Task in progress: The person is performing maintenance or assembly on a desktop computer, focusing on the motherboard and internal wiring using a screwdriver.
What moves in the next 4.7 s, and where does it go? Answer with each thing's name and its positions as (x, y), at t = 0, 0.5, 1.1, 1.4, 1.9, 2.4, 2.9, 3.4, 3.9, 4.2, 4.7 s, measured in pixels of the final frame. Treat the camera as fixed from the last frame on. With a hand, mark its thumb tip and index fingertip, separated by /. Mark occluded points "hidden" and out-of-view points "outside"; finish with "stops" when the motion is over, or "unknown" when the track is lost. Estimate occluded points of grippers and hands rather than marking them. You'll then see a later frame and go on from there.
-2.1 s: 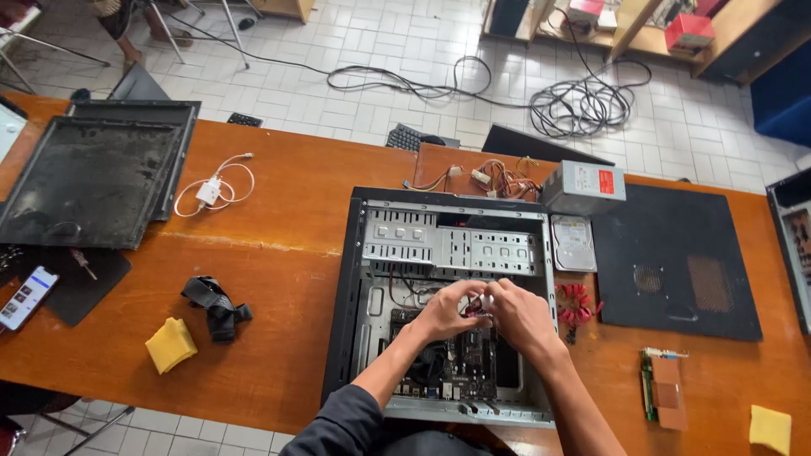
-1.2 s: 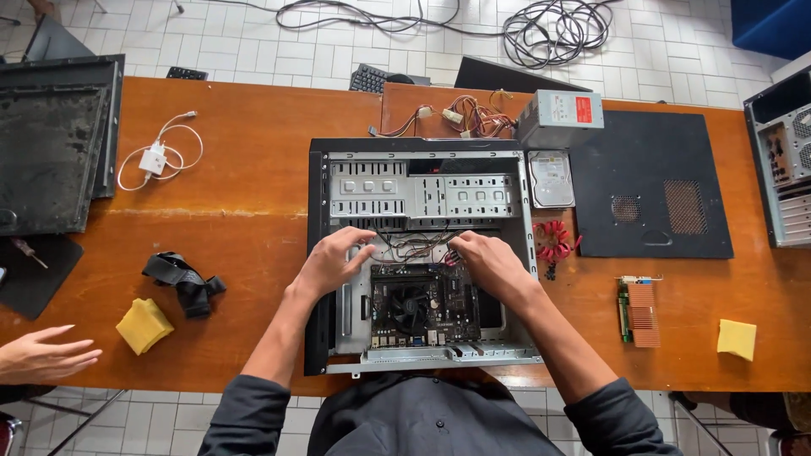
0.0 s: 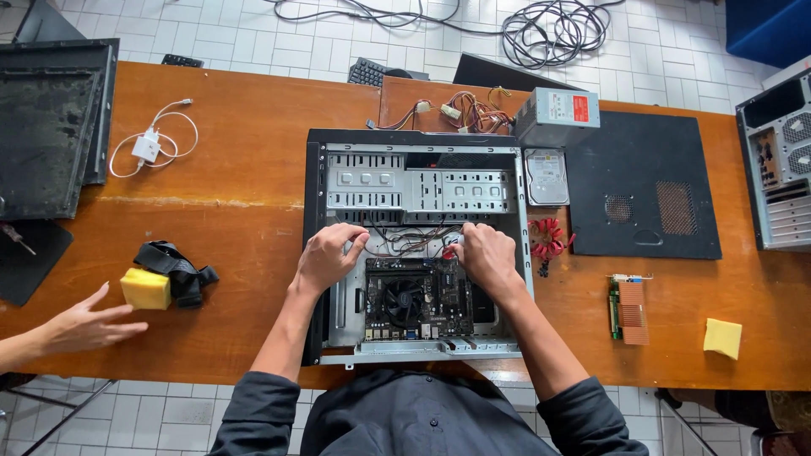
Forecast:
red and white screwdriver: (450, 251) (446, 252) (446, 252) (446, 251) (445, 250) (439, 258) (441, 256) (533, 262) (570, 297) (559, 281) (554, 273)
right hand: (454, 249)/(466, 237) (446, 248)/(463, 240) (457, 256)/(455, 235) (454, 258)/(457, 238) (451, 254)/(456, 241) (439, 261)/(447, 251) (438, 260)/(450, 252) (540, 273)/(552, 247) (549, 289)/(558, 285) (544, 281)/(554, 280) (545, 274)/(554, 271)

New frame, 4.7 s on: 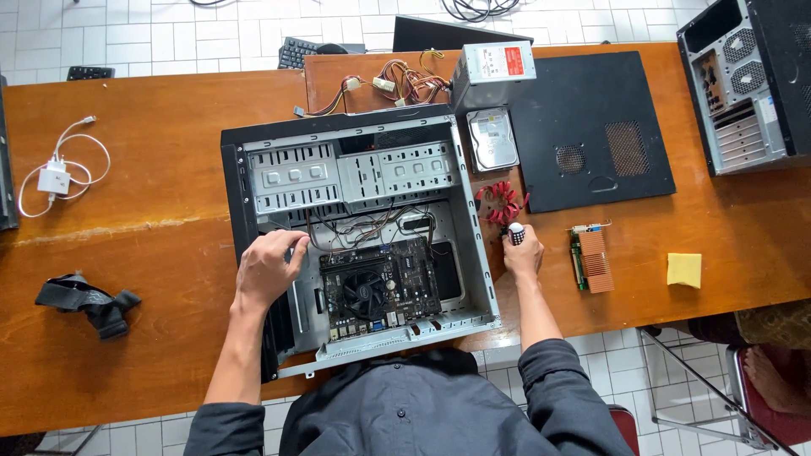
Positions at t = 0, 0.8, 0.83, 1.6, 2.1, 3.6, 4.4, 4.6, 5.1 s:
red and white screwdriver: (516, 234) (529, 248) (529, 250) (532, 247) (397, 253) (397, 239) (379, 253) (374, 252) (374, 248)
left hand: (307, 239)/(308, 238) (310, 238)/(309, 238) (310, 239)/(309, 238) (306, 240)/(308, 241) (367, 259)/(366, 246) (334, 248)/(337, 246) (323, 242)/(320, 237) (313, 240)/(311, 236) (307, 238)/(312, 230)
right hand: (506, 237)/(516, 232) (512, 242)/(521, 237) (512, 242)/(522, 237) (507, 239)/(516, 232) (367, 249)/(375, 241) (417, 238)/(420, 222) (392, 251)/(396, 248) (386, 261)/(392, 246) (387, 249)/(390, 245)

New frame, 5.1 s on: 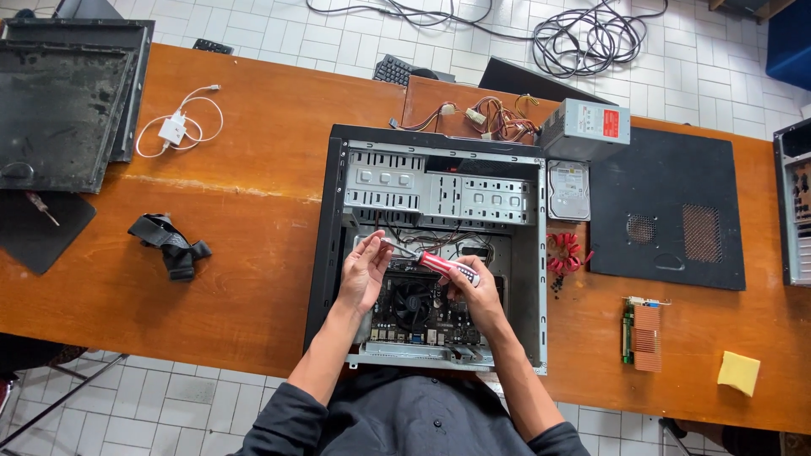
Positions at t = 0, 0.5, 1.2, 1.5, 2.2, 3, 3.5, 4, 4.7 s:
red and white screwdriver: (436, 263) (436, 263) (435, 265) (450, 257) (412, 259) (398, 250) (384, 251) (382, 236) (378, 234)
left hand: (377, 238)/(382, 232) (381, 243)/(384, 236) (380, 246)/(384, 239) (398, 283)/(386, 265) (408, 328)/(391, 313) (402, 306)/(392, 296) (390, 266)/(369, 221) (385, 255)/(386, 213) (389, 254)/(383, 213)
right hand: (450, 268)/(451, 264) (455, 268)/(454, 266) (453, 269)/(451, 268) (467, 262)/(467, 261) (410, 268)/(423, 250) (398, 260)/(407, 240) (374, 240)/(395, 230) (387, 246)/(379, 229) (379, 241)/(381, 231)

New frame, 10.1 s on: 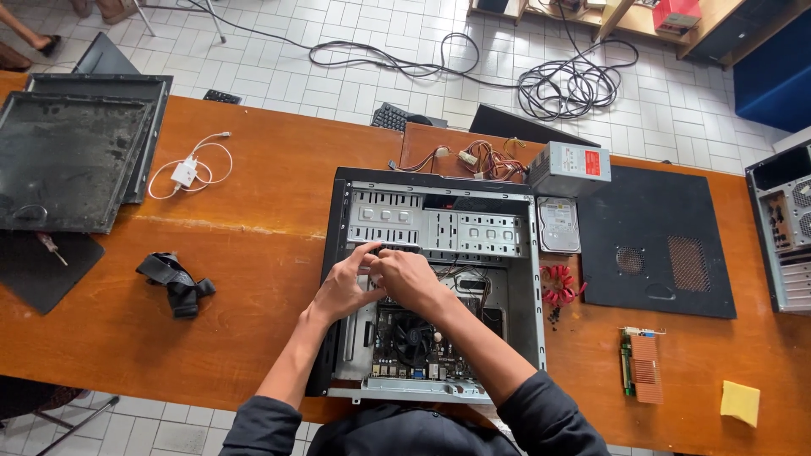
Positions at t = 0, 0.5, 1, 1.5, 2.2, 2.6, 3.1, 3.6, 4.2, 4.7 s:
left hand: (385, 293)/(382, 245) (379, 289)/(380, 243) (380, 286)/(379, 240) (377, 287)/(379, 242) (387, 299)/(383, 243) (398, 320)/(384, 242) (365, 274)/(375, 238) (360, 265)/(371, 238) (353, 248)/(345, 237) (357, 256)/(349, 240)
right hand: (381, 283)/(384, 279) (376, 282)/(375, 274) (377, 279)/(370, 266) (371, 282)/(368, 269) (372, 280)/(371, 268) (376, 289)/(380, 274) (375, 294)/(381, 281) (382, 285)/(378, 275) stops

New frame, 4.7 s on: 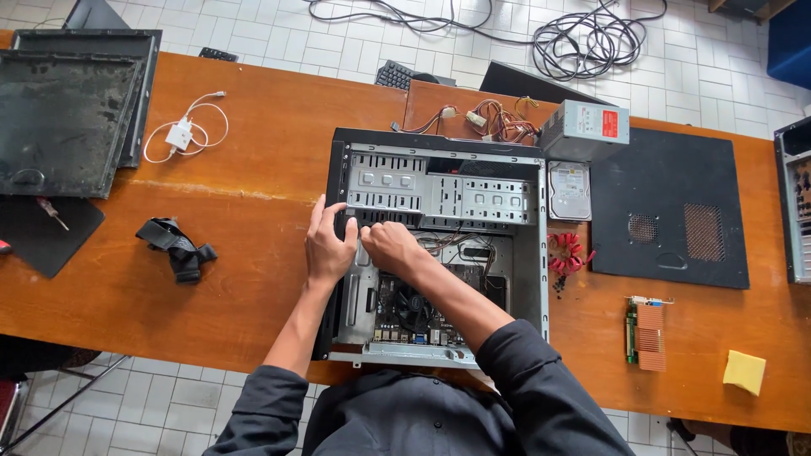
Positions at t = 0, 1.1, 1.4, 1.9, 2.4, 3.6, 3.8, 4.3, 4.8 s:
red and white screwdriver: (365, 236) (366, 234) (368, 233) (369, 232) (363, 234) (372, 239) (390, 254) (499, 282) (538, 315)
left hand: (352, 222)/(344, 206) (352, 220)/(347, 207) (352, 221)/(345, 203) (348, 216)/(340, 199) (339, 239)/(348, 193) (329, 233)/(334, 191) (334, 232)/(335, 192) (371, 253)/(374, 244) (397, 281)/(394, 265)
right hand: (374, 248)/(373, 242) (373, 243)/(372, 241) (374, 243)/(375, 239) (381, 247)/(378, 237) (377, 248)/(369, 239) (375, 254)/(372, 243) (396, 266)/(392, 249) (516, 284)/(528, 276) (567, 283)/(539, 282)

